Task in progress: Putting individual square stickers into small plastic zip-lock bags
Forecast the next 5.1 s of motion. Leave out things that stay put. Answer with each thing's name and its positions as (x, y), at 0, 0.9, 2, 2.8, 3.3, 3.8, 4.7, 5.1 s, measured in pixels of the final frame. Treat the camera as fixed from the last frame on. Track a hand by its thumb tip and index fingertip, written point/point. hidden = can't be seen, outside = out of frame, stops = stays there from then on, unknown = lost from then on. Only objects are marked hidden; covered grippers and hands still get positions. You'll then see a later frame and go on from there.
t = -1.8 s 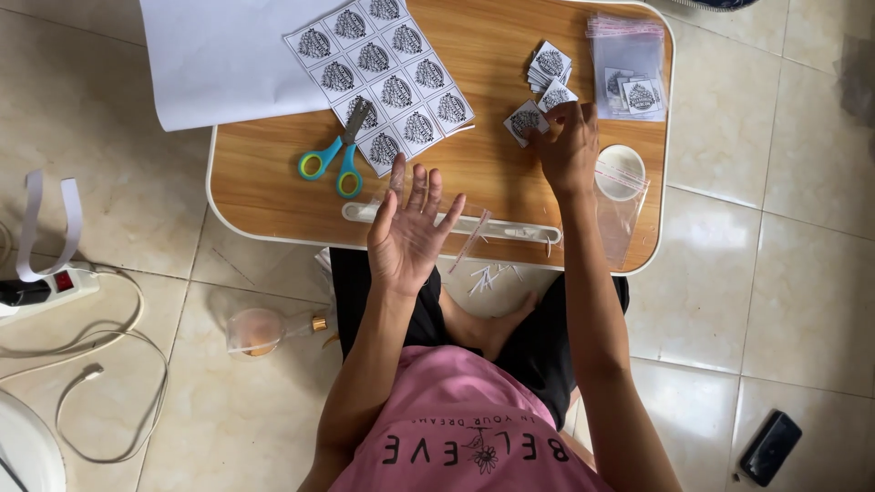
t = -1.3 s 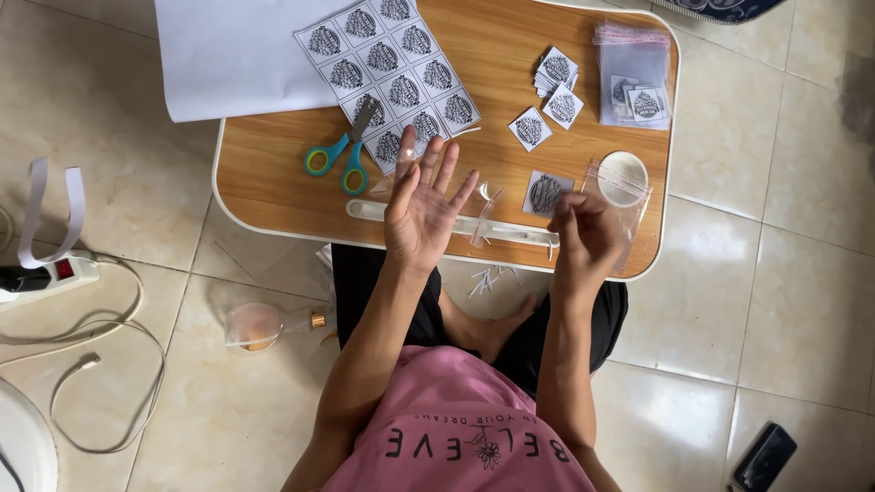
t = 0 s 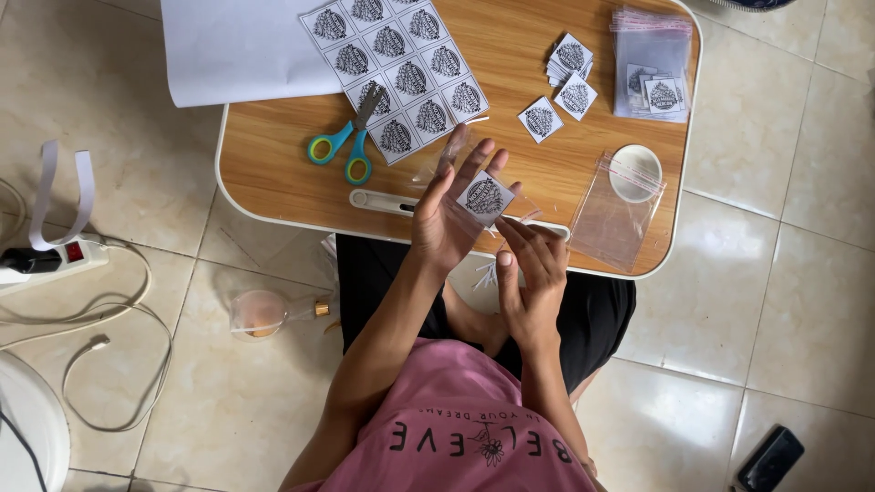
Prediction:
square printed sticker: (484, 198) (484, 191) (481, 193) (509, 226) (582, 198) (514, 200) (696, 59) (669, 91)
small clear plastic bag: (479, 189) (495, 210) (489, 222) (508, 263) (548, 193) (495, 165) (664, 55) (650, 73)
left hand: (449, 167)/(460, 127) (499, 214)/(495, 154) (494, 204)/(514, 174) (492, 204)/(535, 207) (459, 202)/(513, 198) (501, 219)/(492, 215) (499, 213)/(507, 201) (502, 209)/(511, 201)
right hand: (502, 252)/(495, 220) (499, 257)/(490, 228) (548, 253)/(509, 218) (537, 207)/(536, 186) (591, 195)/(589, 199) (524, 210)/(523, 204) (701, 88)/(691, 88) (679, 102)/(674, 106)

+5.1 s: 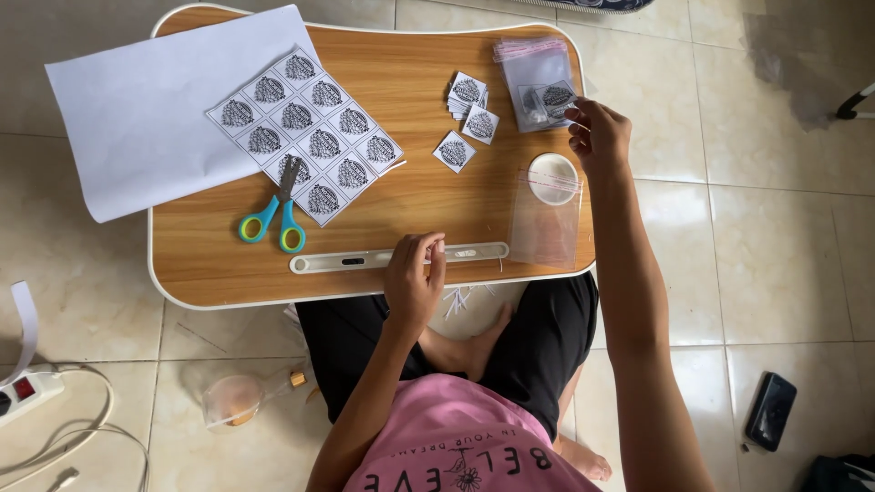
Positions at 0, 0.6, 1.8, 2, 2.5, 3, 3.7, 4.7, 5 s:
square printed sticker: (558, 98) (536, 80) stops
small clear plastic bag: (545, 219) (538, 218) (480, 243) (449, 248) (452, 239) (476, 231) (417, 224) (416, 244) (435, 220)
left hand: (438, 243)/(444, 233) (437, 246)/(442, 238) (478, 265)/(459, 229) (443, 248)/(444, 238) (435, 257)/(466, 248) (438, 266)/(430, 235) (420, 263)/(430, 234) (430, 256)/(442, 231) (455, 269)/(460, 247)
right hand: (581, 99)/(578, 103) (548, 216)/(570, 190) (483, 264)/(481, 245) (476, 261)/(484, 233) (501, 247)/(481, 237) (498, 251)/(501, 254) (433, 281)/(424, 259) (459, 275)/(442, 248) (485, 256)/(471, 256)

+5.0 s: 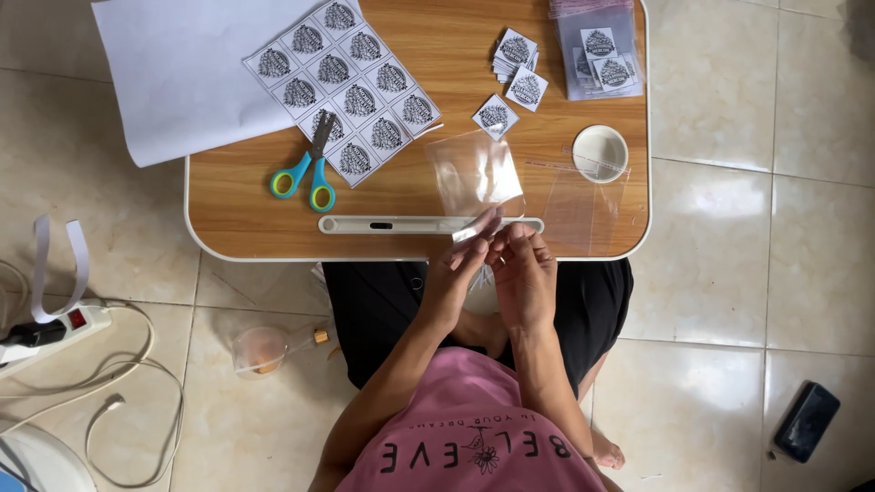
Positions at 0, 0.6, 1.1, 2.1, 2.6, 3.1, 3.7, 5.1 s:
small clear plastic bag: (476, 184) (472, 204) (469, 206) (463, 206) (464, 210) (454, 204) (469, 210) (420, 220)
left hand: (488, 241)/(496, 220) (495, 247)/(499, 206) (456, 221)/(466, 185) (457, 225)/(462, 197) (463, 226)/(453, 178) (481, 240)/(453, 186) (491, 246)/(479, 193) (408, 206)/(393, 159)
right hand: (520, 231)/(506, 230) (526, 227)/(498, 214) (494, 243)/(495, 248) (506, 235)/(500, 223) (522, 241)/(494, 217) (538, 239)/(488, 208) (553, 239)/(497, 204) (533, 99)/(552, 84)

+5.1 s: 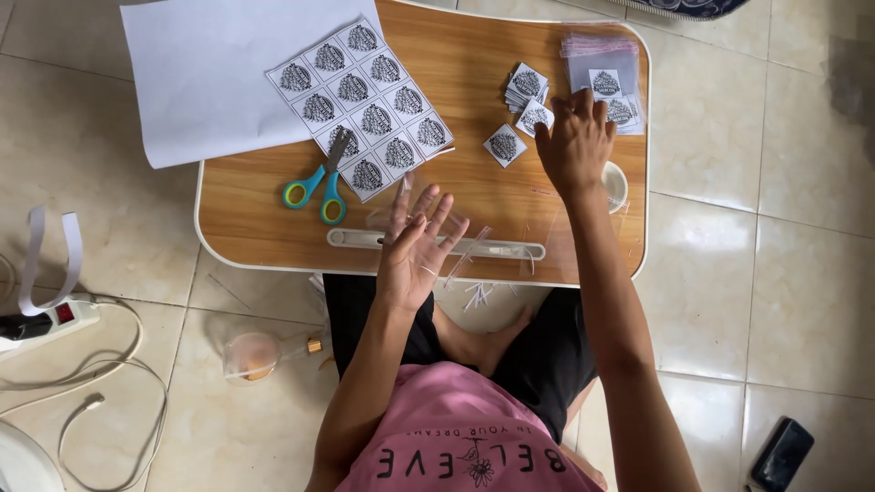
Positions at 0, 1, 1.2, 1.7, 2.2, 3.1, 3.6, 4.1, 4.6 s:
small clear plastic bag: (431, 235) (456, 221) (467, 231) (473, 230) (470, 233) (476, 239) (473, 242) (467, 232) (469, 232)
square printed sticker: (535, 119) (515, 256) (497, 249) (482, 247) (479, 247) (470, 222) (466, 217) (460, 212) (463, 207)
left hand: (421, 221)/(406, 174) (462, 209)/(452, 176) (467, 215)/(462, 182) (453, 213)/(465, 182) (453, 212)/(468, 182) (457, 215)/(473, 186) (450, 214)/(471, 186) (438, 204)/(484, 194) (448, 211)/(493, 203)
right hand: (540, 125)/(558, 112) (527, 261)/(530, 259) (507, 262)/(507, 260) (508, 278)/(496, 282) (514, 293)/(483, 289) (526, 288)/(496, 267) (547, 268)/(501, 251) (519, 270)/(499, 260) (504, 293)/(492, 247)

